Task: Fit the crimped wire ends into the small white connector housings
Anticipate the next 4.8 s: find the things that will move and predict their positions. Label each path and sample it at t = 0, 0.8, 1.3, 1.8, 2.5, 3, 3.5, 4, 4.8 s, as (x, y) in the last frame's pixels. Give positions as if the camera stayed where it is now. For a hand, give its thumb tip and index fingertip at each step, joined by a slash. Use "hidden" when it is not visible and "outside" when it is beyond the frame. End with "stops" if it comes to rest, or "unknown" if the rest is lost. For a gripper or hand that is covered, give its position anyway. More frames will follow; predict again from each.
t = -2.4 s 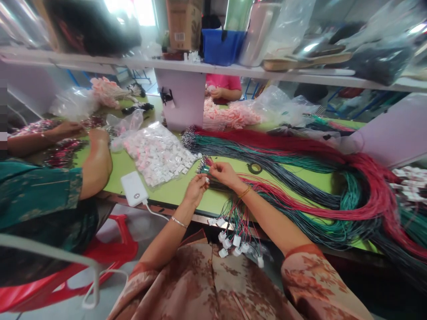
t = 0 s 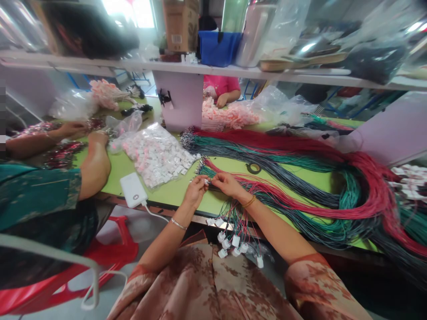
white connector housing: (206, 182) (208, 184) (257, 245) hidden hidden hidden hidden hidden hidden
red crimped wire: (211, 180) (211, 182) (242, 216) hidden hidden hidden hidden hidden hidden
black crimped wire: hidden hidden hidden hidden (207, 179) (207, 180) (211, 186) (216, 188) (215, 185)
left hand: (207, 178)/(206, 178) (209, 180)/(209, 179) (251, 253)/(254, 245) (182, 174)/(186, 172) (202, 175)/(200, 176) (207, 177)/(203, 178) (208, 181)/(204, 182) (208, 180)/(205, 181) (207, 178)/(205, 179)
right hand: (212, 181)/(214, 185) (210, 183)/(214, 188) (210, 186)/(210, 186) (211, 184)/(210, 186) (209, 181)/(210, 183) (210, 184)/(212, 186) (212, 180)/(212, 184) (216, 171)/(216, 173) (206, 164)/(207, 166)

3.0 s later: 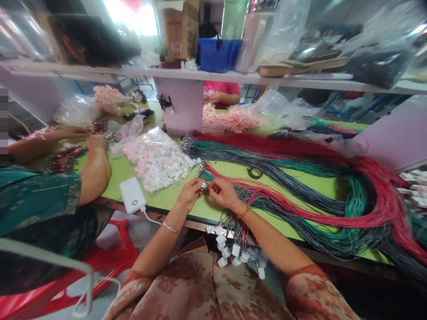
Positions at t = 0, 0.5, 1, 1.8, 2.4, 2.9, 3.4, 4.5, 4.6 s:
black crimped wire: (207, 186) (211, 192) (216, 194) (215, 191) hidden hidden hidden (217, 194) (217, 194)
green crimped wire: hidden hidden hidden (205, 166) (209, 185) (210, 187) (209, 187) (217, 190) (217, 190)
right hand: (210, 189)/(212, 192) (212, 185)/(212, 189) (217, 176)/(216, 178) (206, 169)/(207, 171) (211, 189)/(212, 190) (210, 190)/(213, 193) (210, 189)/(211, 192) (219, 167)/(221, 171) (216, 165)/(217, 168)

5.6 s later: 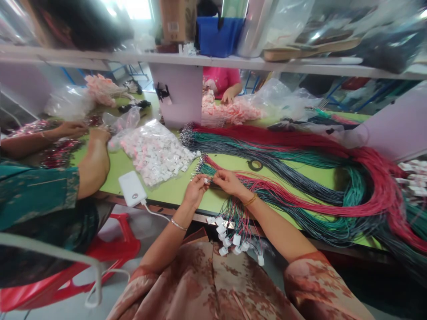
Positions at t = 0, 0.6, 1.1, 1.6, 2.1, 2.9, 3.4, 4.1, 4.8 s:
black tape roll: (256, 164) (256, 164) (256, 164) (256, 164) (256, 164) (236, 166) (214, 186) (220, 184) (218, 180)
white connector housing: (206, 181) (208, 181) (207, 181) (210, 182) (206, 182) (212, 192) (208, 186) (207, 189) (207, 192)
red crimped wire: (211, 179) (213, 180) (213, 180) (213, 180) (210, 181) (223, 191) hidden hidden hidden
left hand: (207, 178)/(205, 178) (209, 179)/(207, 178) (209, 179)/(208, 178) (211, 179)/(210, 179) (209, 178)/(206, 180) (216, 189)/(213, 196) (213, 181)/(209, 189) (218, 185)/(219, 188) (211, 188)/(213, 190)
right hand: (213, 179)/(216, 183) (214, 180)/(218, 184) (215, 181)/(218, 185) (211, 178)/(216, 183) (211, 181)/(213, 184) (240, 170)/(241, 175) (214, 191)/(221, 194) (216, 177)/(219, 180) (223, 177)/(226, 174)

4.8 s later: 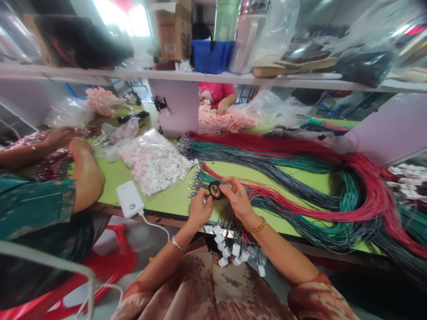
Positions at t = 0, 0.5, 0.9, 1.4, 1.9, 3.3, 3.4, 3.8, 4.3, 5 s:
black tape roll: (216, 189) (221, 207) (219, 209) (216, 213) (227, 199) (245, 170) stops
white connector housing: hidden hidden hidden hidden hidden hidden (177, 176) (194, 185) (199, 185) (199, 187)
black crimped wire: hidden hidden hidden hidden hidden hidden hidden (202, 184) (203, 187) (210, 192)
left hand: (209, 197)/(211, 199) (212, 203)/(213, 204) (213, 201)/(211, 205) (212, 202)/(210, 206) (214, 203)/(216, 200) (176, 180)/(177, 177) (179, 177)/(181, 174) (195, 182)/(194, 182) (201, 183)/(200, 185) (201, 184)/(200, 186)
right hand: (220, 185)/(223, 182) (218, 204)/(216, 207) (216, 207)/(217, 207) (217, 208)/(219, 212) (226, 202)/(218, 193) (210, 188)/(209, 189) (208, 187)/(207, 189) (204, 186)/(204, 187) (205, 190)/(206, 191) (210, 180)/(210, 181)

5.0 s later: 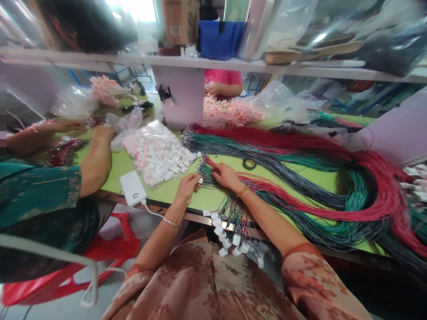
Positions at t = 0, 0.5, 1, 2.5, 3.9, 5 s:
green crimped wire: hidden hidden (213, 168) (209, 178) (217, 181) hidden
red crimped wire: hidden hidden hidden hidden (216, 166) (210, 175)
left hand: (203, 177)/(202, 179) (206, 190)/(210, 191) (206, 176)/(205, 176) (203, 176)/(201, 175) (207, 176)/(205, 176) (204, 175)/(203, 175)
right hand: (212, 173)/(212, 174) (214, 171)/(215, 171) (217, 168)/(217, 171) (211, 181)/(212, 182) (219, 167)/(221, 169) (212, 178)/(213, 179)

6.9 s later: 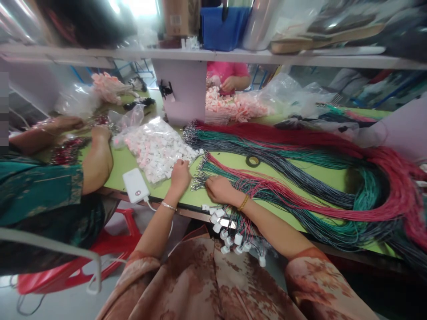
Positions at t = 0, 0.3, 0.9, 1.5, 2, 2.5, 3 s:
white connector housing: hidden (182, 161) (200, 174) (205, 178) (207, 181) (206, 175) (205, 176)
black crimped wire: hidden (206, 178) (206, 176) (208, 179) (218, 186) (217, 182) (215, 182)
green crimped wire: hidden hidden hidden hidden hidden (213, 162) (211, 172)
left hand: (189, 168)/(192, 167) (187, 167)/(187, 163) (200, 170)/(199, 171) (206, 176)/(202, 176) (211, 182)/(212, 183) (209, 174)/(206, 174) (205, 173)/(203, 173)
right hand: (208, 189)/(209, 188) (208, 181)/(209, 183) (208, 177)/(209, 179) (208, 180)/(211, 183) (216, 170)/(216, 170) (214, 163)/(215, 166) (212, 173)/(214, 176)

